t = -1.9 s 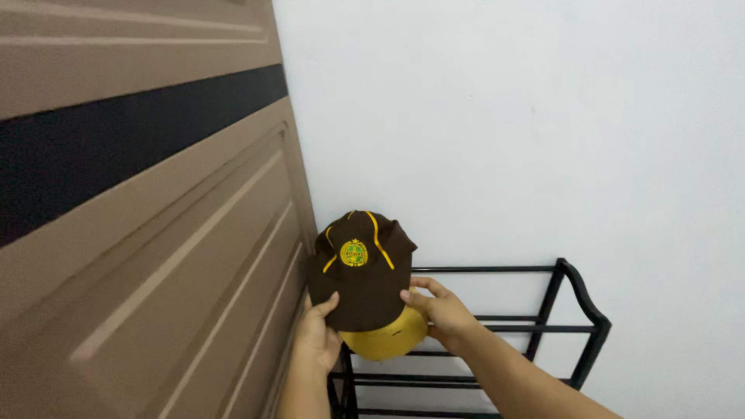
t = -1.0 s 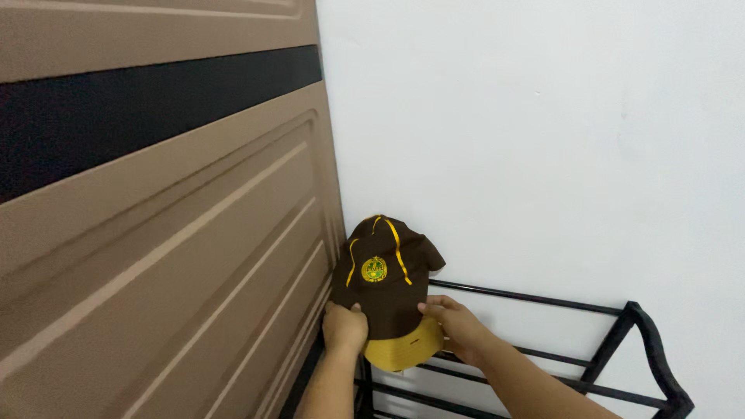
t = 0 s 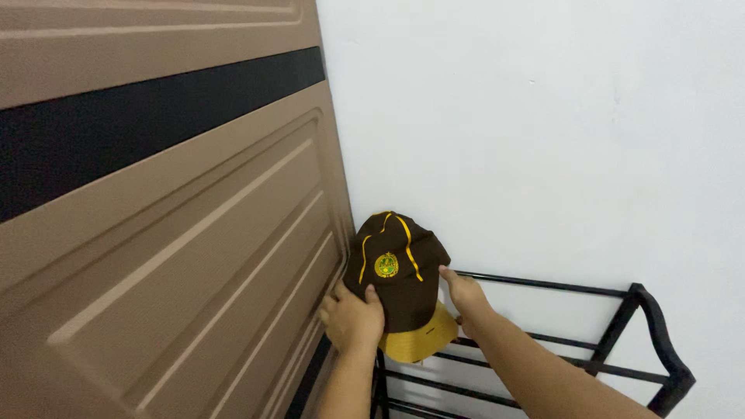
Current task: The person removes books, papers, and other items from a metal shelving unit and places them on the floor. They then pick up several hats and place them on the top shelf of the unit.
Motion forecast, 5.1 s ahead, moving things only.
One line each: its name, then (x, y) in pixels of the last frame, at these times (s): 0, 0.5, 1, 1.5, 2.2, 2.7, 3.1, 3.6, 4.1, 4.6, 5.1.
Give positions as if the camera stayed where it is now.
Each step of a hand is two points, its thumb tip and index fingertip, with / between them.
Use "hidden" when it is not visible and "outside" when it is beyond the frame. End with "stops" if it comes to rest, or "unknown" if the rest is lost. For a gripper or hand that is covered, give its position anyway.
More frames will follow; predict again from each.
brown and yellow cap stack: (398, 283) (419, 292) (411, 290) (411, 290) (411, 290) hidden hidden hidden hidden hidden hidden
left hand: (371, 289)/(337, 283) (409, 260)/(360, 238) (496, 251)/(442, 212) (696, 321)/(633, 254) outside outside outside outside outside outside outside
right hand: (441, 268)/(451, 278) (447, 246)/(473, 239) (477, 235)/(507, 213) outside outside outside outside outside outside outside outside

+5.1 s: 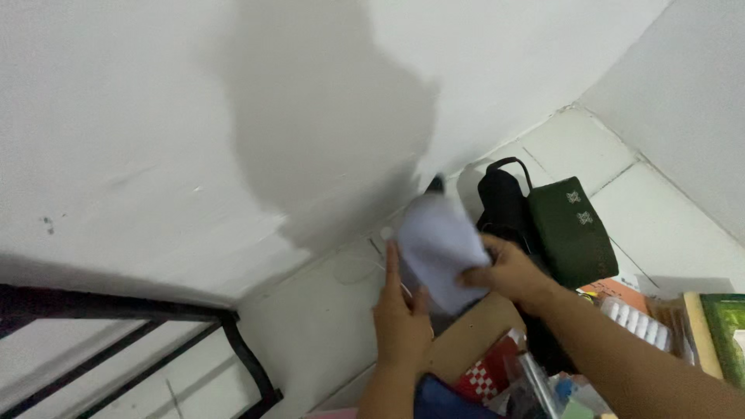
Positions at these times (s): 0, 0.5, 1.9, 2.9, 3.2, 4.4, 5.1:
pale lavender cap with black cap nested inside: (441, 254) (471, 255) hidden hidden hidden hidden hidden
left hand: (420, 295)/(385, 251) (389, 240)/(427, 247) unknown
right hand: (460, 280)/(456, 247) (519, 227)/(478, 238) unknown

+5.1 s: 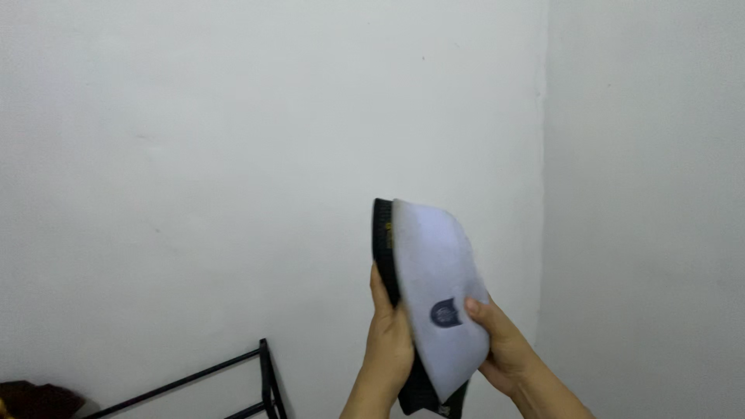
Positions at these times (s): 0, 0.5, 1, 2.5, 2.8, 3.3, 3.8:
pale lavender cap with black cap nested inside: (433, 298) (406, 264) (362, 241) outside (113, 411) (101, 412) outside
dark green cap: (442, 402) (479, 308) (466, 285) (214, 379) (209, 387) (234, 381) (234, 383)
left hand: (406, 285)/(381, 253) (369, 287)/(347, 263) (419, 304)/(291, 268) outside outside/(61, 411) outside/(60, 403) (133, 415)/(51, 402)
right hand: (469, 298)/(452, 292) (429, 271)/(434, 251) (428, 266)/(411, 241) (251, 339)/(240, 327) (245, 340)/(229, 333) (269, 337)/(257, 324) (269, 339)/(258, 327)

